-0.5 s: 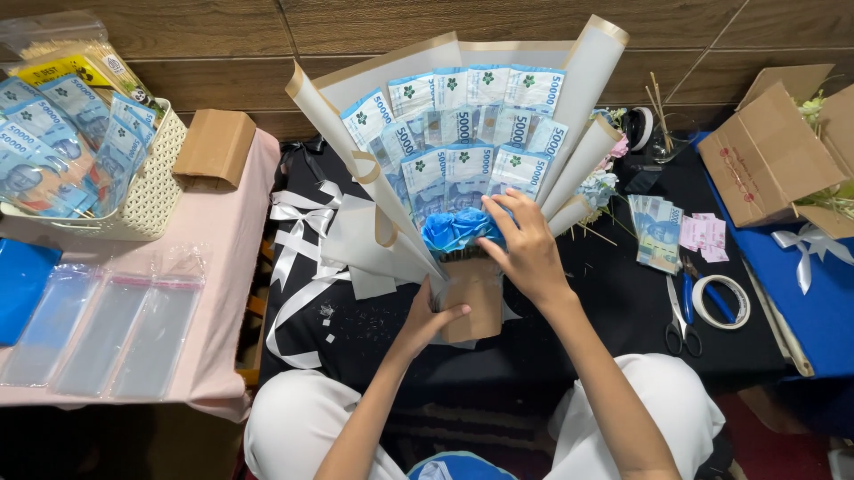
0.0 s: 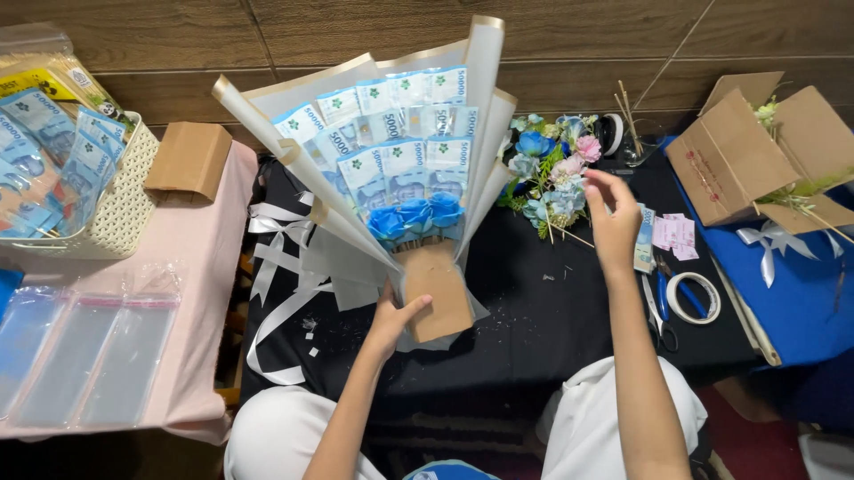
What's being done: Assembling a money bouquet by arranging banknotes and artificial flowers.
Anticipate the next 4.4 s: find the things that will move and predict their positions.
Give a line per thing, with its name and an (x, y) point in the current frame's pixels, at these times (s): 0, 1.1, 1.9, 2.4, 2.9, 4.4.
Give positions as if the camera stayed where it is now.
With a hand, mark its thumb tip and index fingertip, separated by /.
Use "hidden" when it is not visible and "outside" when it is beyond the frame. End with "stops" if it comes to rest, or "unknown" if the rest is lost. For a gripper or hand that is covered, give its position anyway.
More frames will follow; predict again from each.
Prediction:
money bouquet with blue roses in white wrapping: (407, 195) (393, 197) (395, 199) (402, 197) (400, 201) (443, 199)
pale blue artificial hydrangea stem: (566, 200) (566, 200) (569, 195) (604, 170) (633, 186) (469, 217)
left hand: (443, 291)/(399, 268) (435, 291)/(396, 275) (433, 292)/(399, 277) (438, 292)/(395, 276) (438, 293)/(398, 275) (465, 309)/(424, 275)
right hand: (586, 187)/(585, 172) (558, 224)/(555, 221) (588, 225)/(594, 208) (604, 212)/(600, 207) (601, 221)/(597, 214) (451, 244)/(452, 260)

